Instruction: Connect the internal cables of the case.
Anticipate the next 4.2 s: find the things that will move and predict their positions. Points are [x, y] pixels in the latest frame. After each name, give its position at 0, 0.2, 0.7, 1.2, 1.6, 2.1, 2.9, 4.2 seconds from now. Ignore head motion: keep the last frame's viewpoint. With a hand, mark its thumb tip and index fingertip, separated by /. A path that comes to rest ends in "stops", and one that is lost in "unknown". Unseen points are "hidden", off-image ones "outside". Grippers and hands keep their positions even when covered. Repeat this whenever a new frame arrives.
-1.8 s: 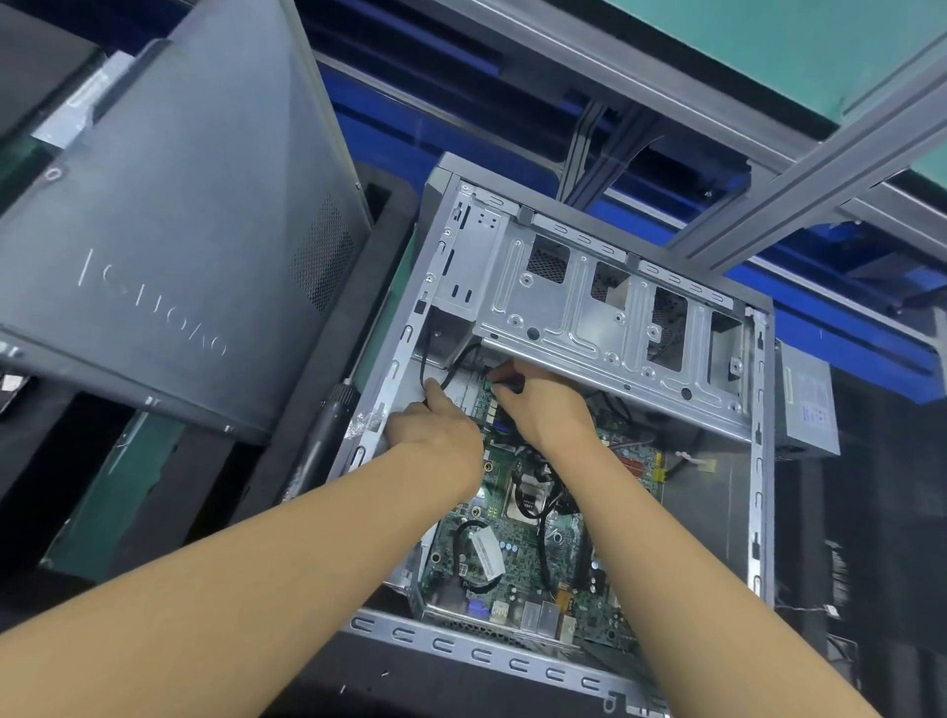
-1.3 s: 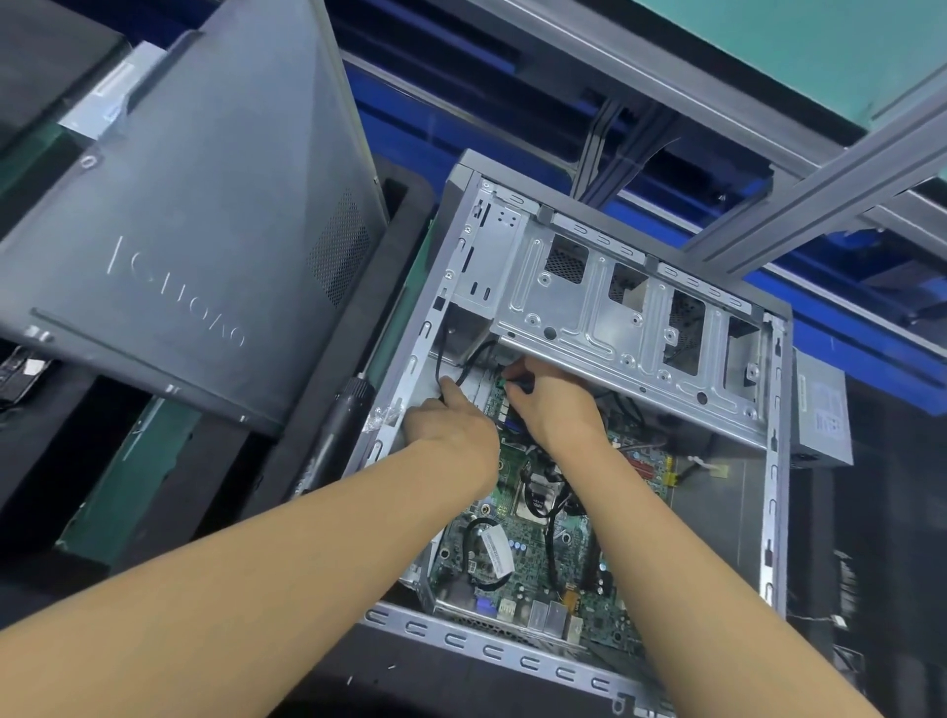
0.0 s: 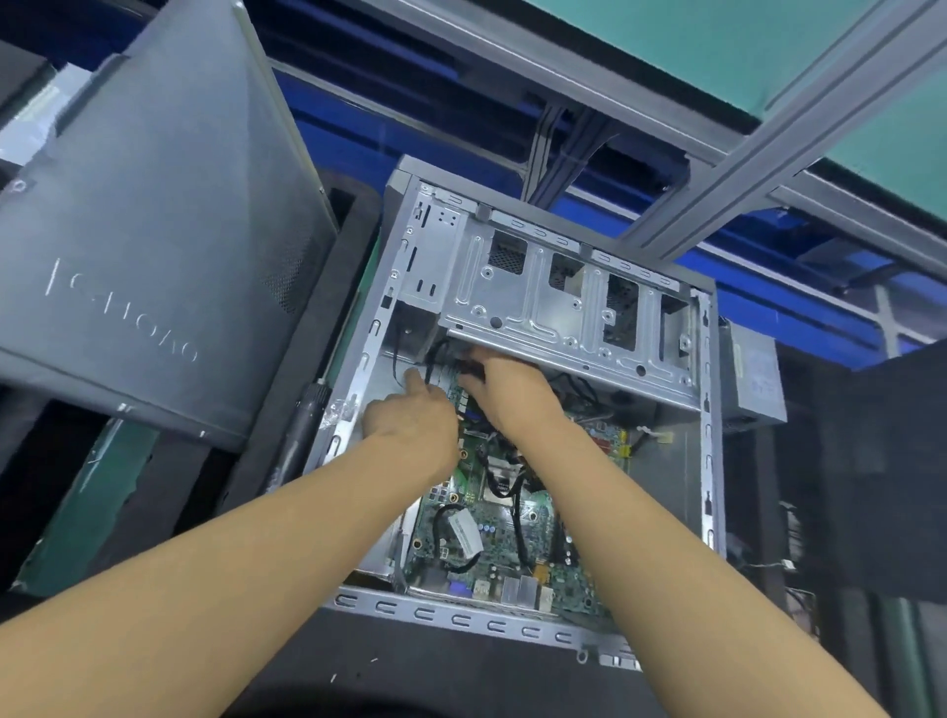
black cable bundle with white ties: [505, 474] [505, 474] [524, 483] [548, 393] [533, 389] [520, 382] [541, 387] [521, 392]
left hand: [436, 444]/[421, 386] [455, 417]/[459, 384] [519, 496]/[512, 482] [532, 405]/[501, 418] [592, 460]/[590, 447] [568, 408]/[579, 417] [602, 404]/[579, 424] [599, 470]/[612, 455]
right hand: [467, 375]/[469, 360] [529, 433]/[514, 413] [519, 537]/[548, 541] [562, 465]/[563, 482] [602, 450]/[577, 428] [594, 525]/[564, 512] [588, 453]/[589, 441] [594, 468]/[596, 458]

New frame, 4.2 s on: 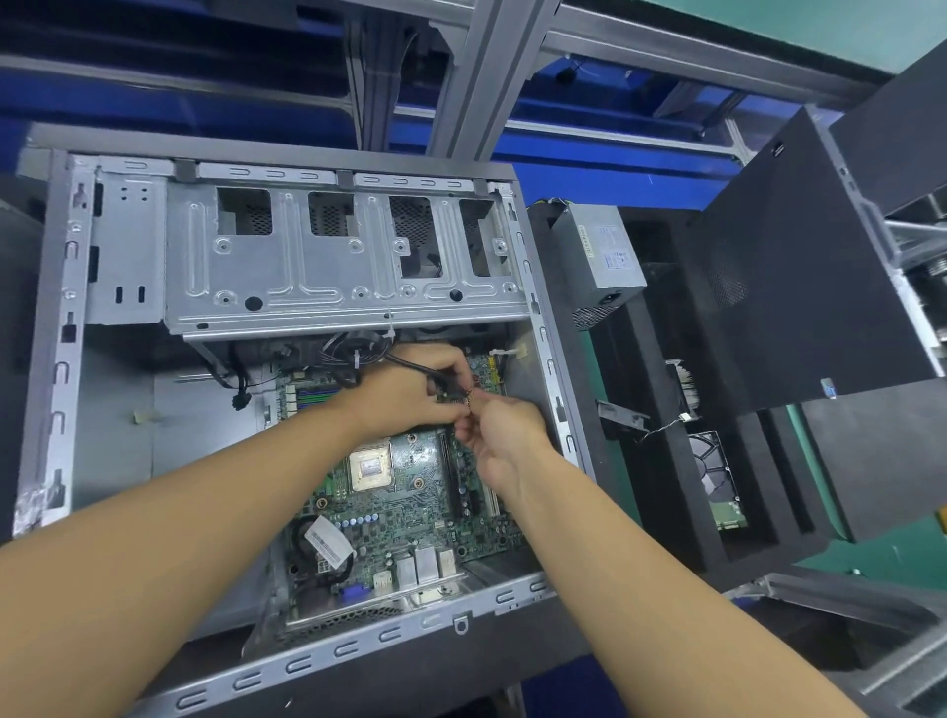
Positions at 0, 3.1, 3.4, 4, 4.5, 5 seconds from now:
black cable bundle with white ties: [363, 360] hidden [419, 458] stops
right hand: [466, 409]/[464, 398] [437, 553]/[455, 569] [568, 434]/[547, 456] [566, 409]/[558, 399] stops

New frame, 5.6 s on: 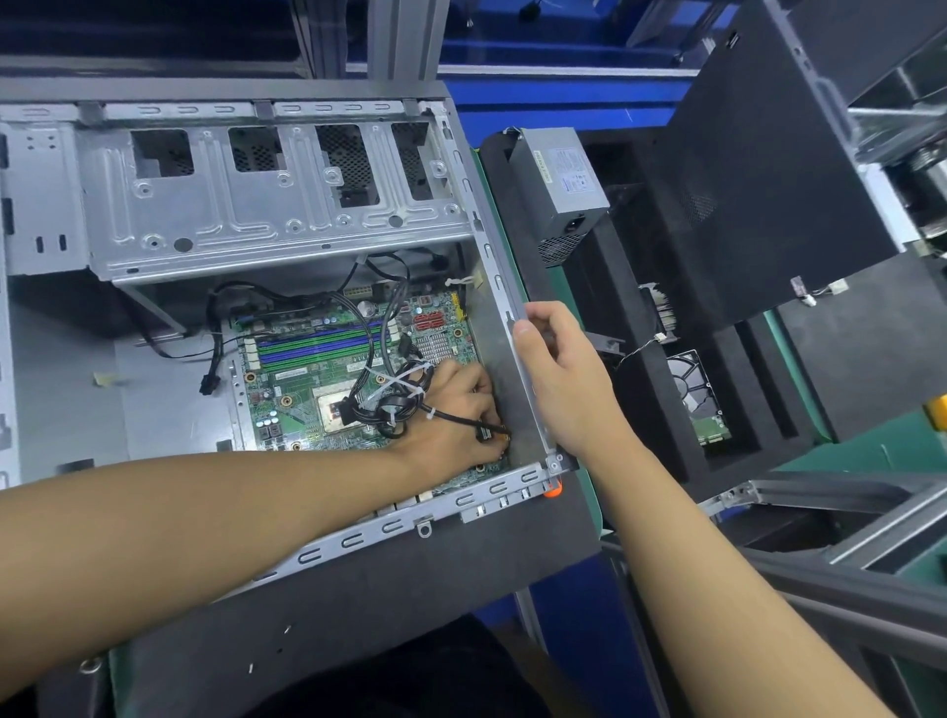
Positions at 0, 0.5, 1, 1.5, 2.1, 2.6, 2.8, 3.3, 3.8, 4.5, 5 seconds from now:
black cable bundle with white ties: [388, 398] [384, 396] [390, 394] [399, 390] [399, 397] [413, 386] [423, 375] [391, 385] [369, 387] [341, 414] [364, 405]
black cable with plug: [216, 326] [216, 326] [216, 326] [216, 326] [216, 326] [216, 326] [216, 326] [216, 326] [216, 326] [220, 385] [160, 443]
left hand: [504, 440]/[488, 431] [502, 439]/[486, 430] [500, 434]/[489, 427] [505, 430]/[494, 413] [501, 436]/[497, 416] [506, 437]/[509, 427] [506, 435]/[508, 417] [462, 460]/[471, 391] [295, 312]/[317, 314] [214, 334]/[239, 331] [176, 379]/[204, 377]
right hand: [518, 324]/[511, 315] [518, 322]/[511, 316] [505, 334]/[508, 314] [500, 370]/[510, 318] [502, 373]/[508, 323] [503, 374]/[508, 324] [499, 374]/[504, 327] [501, 373]/[516, 319] [363, 308]/[402, 275] [353, 331]/[331, 338] [359, 289]/[370, 277]

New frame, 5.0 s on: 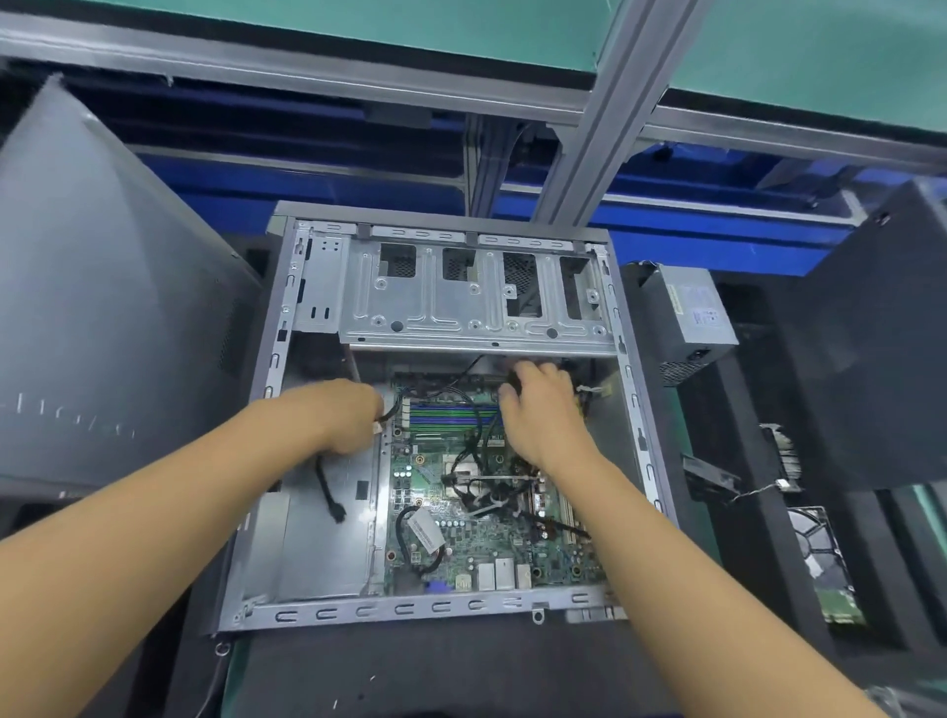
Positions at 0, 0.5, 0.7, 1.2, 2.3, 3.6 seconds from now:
black cable bundle with white ties: [488, 481] [491, 490] [491, 482] [485, 480] [496, 484] [498, 455]
black cable with plug: [321, 471] [343, 466] [351, 457] [341, 459] [379, 381] [379, 381]
left hand: [353, 423]/[368, 425] [375, 424]/[372, 416] [360, 390]/[363, 389] [340, 393]/[356, 379] [454, 494]/[457, 468] [446, 466]/[465, 436]
right hand: [506, 381]/[513, 371] [530, 410]/[508, 391] [522, 394]/[516, 381] [543, 434]/[525, 429] [532, 474]/[526, 442] [554, 412]/[531, 410]

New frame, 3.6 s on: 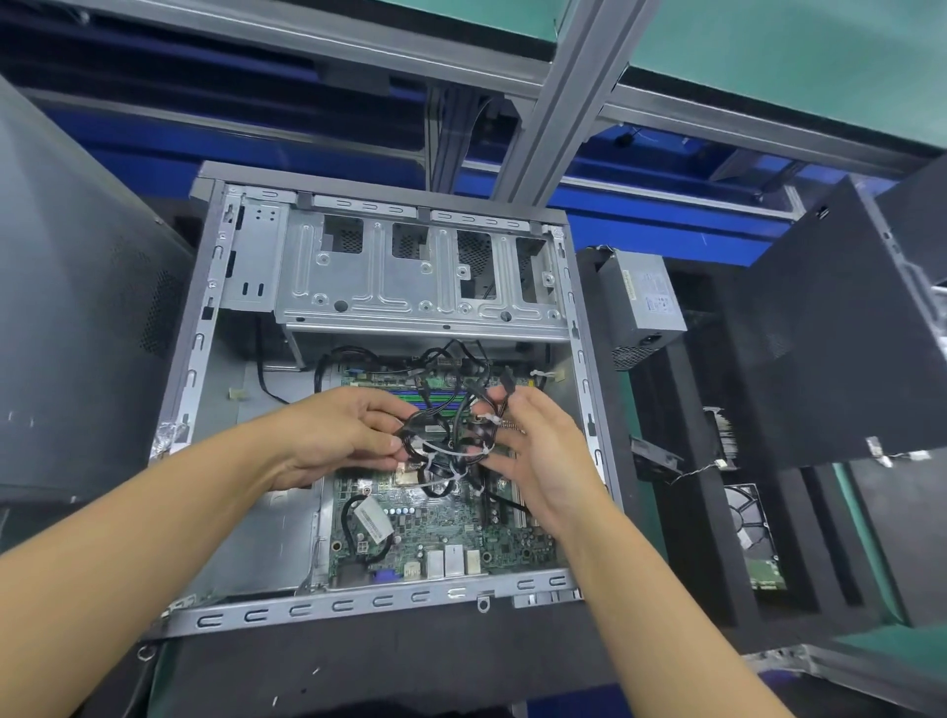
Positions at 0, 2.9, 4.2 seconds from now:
black cable bundle with white ties: [448, 441] [424, 465] [436, 477]
left hand: [394, 453]/[415, 422] [517, 370]/[472, 365] [536, 372]/[502, 385]
right hand: [506, 398]/[483, 395] [464, 443]/[445, 419] [463, 449]/[450, 434]

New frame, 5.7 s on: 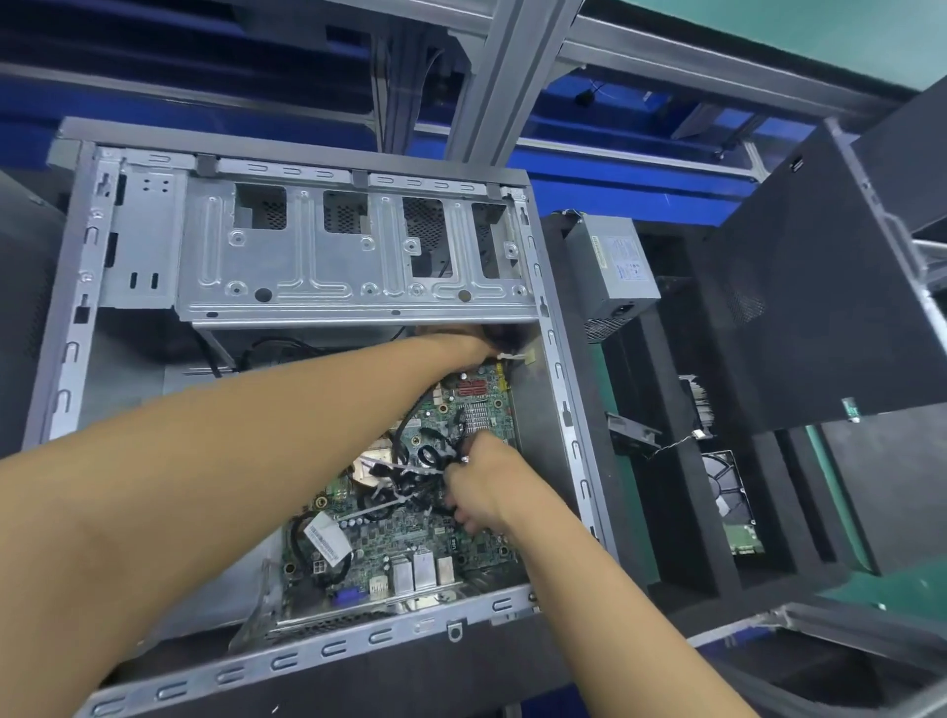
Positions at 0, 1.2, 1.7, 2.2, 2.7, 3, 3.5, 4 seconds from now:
black cable bundle with white ties: [416, 468] [407, 467] [411, 464] [405, 463] [427, 425] [457, 397] [437, 366] [424, 349]
black cable with plug: [250, 352] [250, 352] [250, 352] [250, 352] [250, 352] [250, 352] [259, 382] [267, 412]
right hand: [446, 472]/[464, 454] [444, 462]/[465, 441] [443, 463]/[469, 430] [414, 466]/[445, 452] [456, 410]/[455, 408] [476, 393]/[464, 391] [434, 413]/[475, 339] [464, 345]/[472, 364]

